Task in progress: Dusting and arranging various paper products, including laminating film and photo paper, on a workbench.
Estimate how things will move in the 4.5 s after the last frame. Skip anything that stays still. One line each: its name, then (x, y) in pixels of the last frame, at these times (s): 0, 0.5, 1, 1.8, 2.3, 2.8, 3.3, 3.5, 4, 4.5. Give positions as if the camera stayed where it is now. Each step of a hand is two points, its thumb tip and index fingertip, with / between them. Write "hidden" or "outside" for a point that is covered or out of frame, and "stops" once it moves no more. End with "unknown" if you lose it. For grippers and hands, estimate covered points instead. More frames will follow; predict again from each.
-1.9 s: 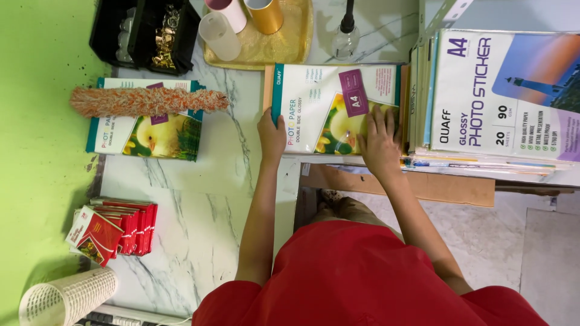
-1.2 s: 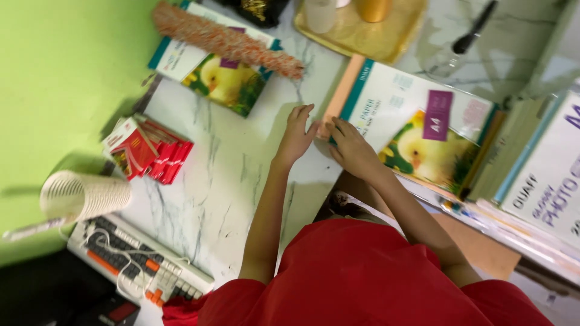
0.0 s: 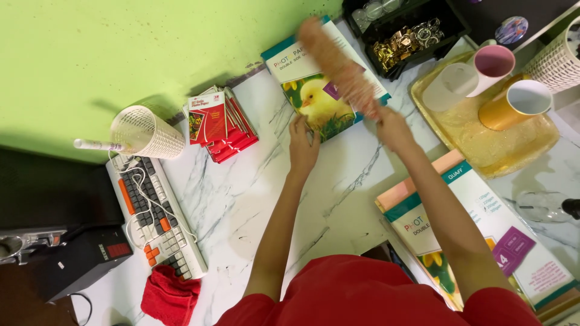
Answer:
orange and white fluffy duster: (339, 72) (390, 72) (408, 74) (385, 79) (362, 85) (336, 97) (338, 72) stops
A4 photo paper pack with chick picture: (324, 80) (324, 80) (328, 75) (311, 72) (303, 112) (307, 119) (282, 128) (285, 129) (367, 127) (451, 194)
left hand: (317, 133)/(306, 115) (358, 119)/(341, 89) (355, 120)/(345, 91) (304, 101)/(305, 105) (275, 137)/(283, 129) (280, 142)/(284, 136) (272, 155)/(267, 143) (289, 159)/(284, 151) (384, 204)/(375, 148) (367, 156)/(368, 149)
right hand: (380, 120)/(374, 98) (419, 128)/(422, 104) (427, 141)/(436, 118) (400, 153)/(403, 133) (396, 139)/(397, 124) (383, 143)/(380, 137) (352, 118)/(365, 92) (297, 158)/(301, 119) (383, 146)/(386, 128) (515, 238)/(503, 233)

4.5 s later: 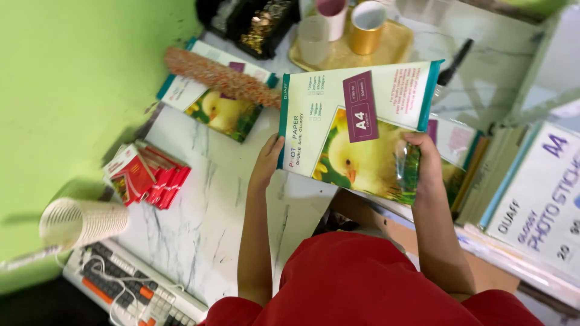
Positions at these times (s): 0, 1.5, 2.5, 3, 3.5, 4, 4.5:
orange and white fluffy duster: (225, 78) (225, 78) (225, 78) (225, 78) (225, 78) (228, 81) (223, 103)
A4 photo paper pack with chick picture: (357, 129) (406, 155) (406, 156) (408, 152) (406, 148) stops
left hand: (280, 137)/(281, 131) (323, 151)/(335, 149) (333, 162)/(327, 161) (334, 163)/(332, 157) (328, 164)/(322, 151) (258, 142)/(254, 136) (236, 145)/(221, 138)
right hand: (411, 134)/(404, 135) (364, 176)/(357, 153) (366, 175)/(358, 153) (365, 174)/(357, 153) (337, 165)/(340, 154) (273, 116)/(261, 91) (274, 108)/(260, 100)

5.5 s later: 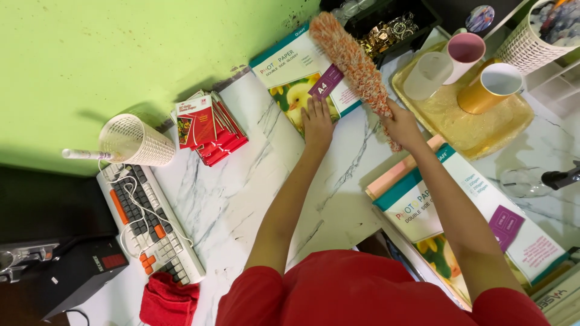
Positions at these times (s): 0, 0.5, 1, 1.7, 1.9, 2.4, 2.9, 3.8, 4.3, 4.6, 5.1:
orange and white fluffy duster: (355, 71) (370, 64) (263, 122) (308, 87) (328, 74) (331, 82) stops
A4 photo paper pack with chick picture: (306, 81) (312, 93) (274, 78) (271, 116) (268, 112) (283, 106) (382, 141) (467, 219) (482, 232) (484, 237) (477, 226)
left hand: (337, 121)/(321, 97) (321, 133)/(317, 111) (247, 124)/(248, 113) (248, 140)/(256, 130) (245, 144)/(250, 133) (296, 162)/(286, 143) (323, 152)/(323, 141) (397, 177)/(393, 171) (406, 197)/(407, 180) (401, 198)/(405, 179) (335, 147)/(334, 137)
right hand: (380, 116)/(383, 99) (383, 111)/(383, 99) (340, 158)/(327, 145) (348, 128)/(344, 116) (356, 112)/(357, 101) (269, 169)/(290, 115) (401, 159)/(401, 146) (488, 266)/(517, 258) (462, 265)/(486, 249) (440, 242)/(460, 229) (357, 133)/(367, 100)

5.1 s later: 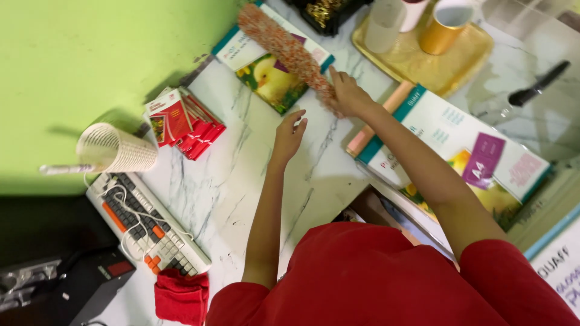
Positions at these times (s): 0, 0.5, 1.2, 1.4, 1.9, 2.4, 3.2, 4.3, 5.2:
orange and white fluffy duster: (292, 56) (267, 71) (315, 42) (318, 39) (331, 39) (326, 32) (285, 67) (293, 64) (293, 64)
A4 photo paper pack with chick picture: (272, 62) (272, 62) (272, 62) (274, 56) (282, 75) (239, 47) (227, 102) (229, 122) (429, 125)
left hand: (305, 120)/(303, 110) (274, 120)/(272, 112) (307, 98)/(296, 71) (307, 98)/(298, 72) (302, 113)/(302, 96) (242, 85)/(230, 73) (208, 141)/(211, 130) (246, 141)/(230, 130) (334, 126)/(324, 110)
right hand: (325, 101)/(328, 67) (307, 89)/(299, 77) (353, 75)/(353, 61) (353, 74)/(354, 63) (356, 74)/(355, 61) (344, 72)/(338, 55) (302, 98)/(296, 87) (257, 147)/(235, 128) (487, 172)/(493, 158)

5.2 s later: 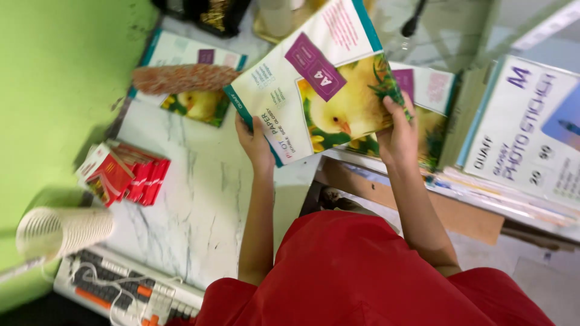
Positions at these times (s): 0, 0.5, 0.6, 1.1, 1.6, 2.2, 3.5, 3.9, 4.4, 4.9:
orange and white fluffy duster: (192, 79) (192, 79) (192, 79) (192, 79) (192, 79) (194, 71) (217, 37) outside (151, 133) (178, 104)
A4 photo paper pack with chick picture: (317, 81) (377, 101) (380, 98) (389, 104) (382, 99) (367, 102) stops
A4 photo paper pack with chick picture: (188, 77) (188, 77) (188, 77) (188, 77) (188, 77) (188, 77) (189, 74) (177, 65) (172, 83) (195, 101)
left hand: (256, 117)/(243, 106) (312, 90)/(307, 71) (316, 87)/(311, 66) (327, 87)/(322, 65) (311, 102)/(309, 87) (232, 116)/(222, 109) (233, 101)/(216, 81) (207, 87)/(190, 70) (154, 138)/(156, 126) (179, 143)/(184, 134)
right hand: (386, 101)/(387, 88) (420, 146)/(442, 128) (409, 150)/(432, 126) (387, 158)/(394, 126) (329, 146)/(325, 112) (252, 92)/(238, 63) (273, 48)/(257, 36) (283, 26)/(277, 8) (257, 110)/(231, 101) (263, 107)/(245, 103)

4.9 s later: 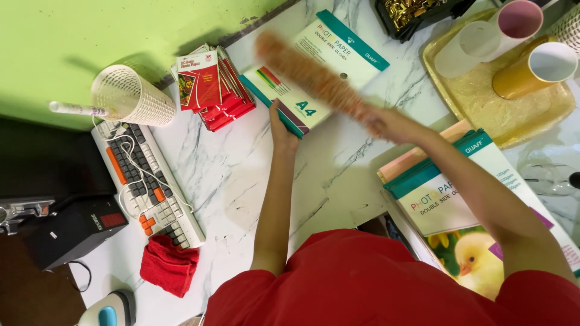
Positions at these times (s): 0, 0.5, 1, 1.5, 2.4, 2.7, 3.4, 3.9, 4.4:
orange and white fluffy duster: (319, 83) (369, 39) (395, 63) (395, 63) (395, 63) (395, 63) (395, 56) (288, 75) (210, 123)
A4 photo paper pack with chick picture: (314, 72) (305, 74) (316, 77) (394, 73) (491, 212) (498, 213) (491, 204) stops
left hand: (276, 102)/(284, 96) (290, 103)/(280, 91) (335, 122)/(327, 107) (359, 118)/(357, 89) (459, 162)/(457, 154) (460, 169)/(461, 154) (320, 129)/(321, 120) (192, 104)/(174, 104) (199, 106)/(179, 94)
right hand: (373, 129)/(359, 112) (395, 87)/(399, 76) (307, 114)/(317, 74) (452, 107)/(458, 87) (542, 285)/(574, 277) (513, 261)/(542, 263) (385, 94)/(408, 65) (303, 104)/(305, 107) (281, 141)/(286, 134)

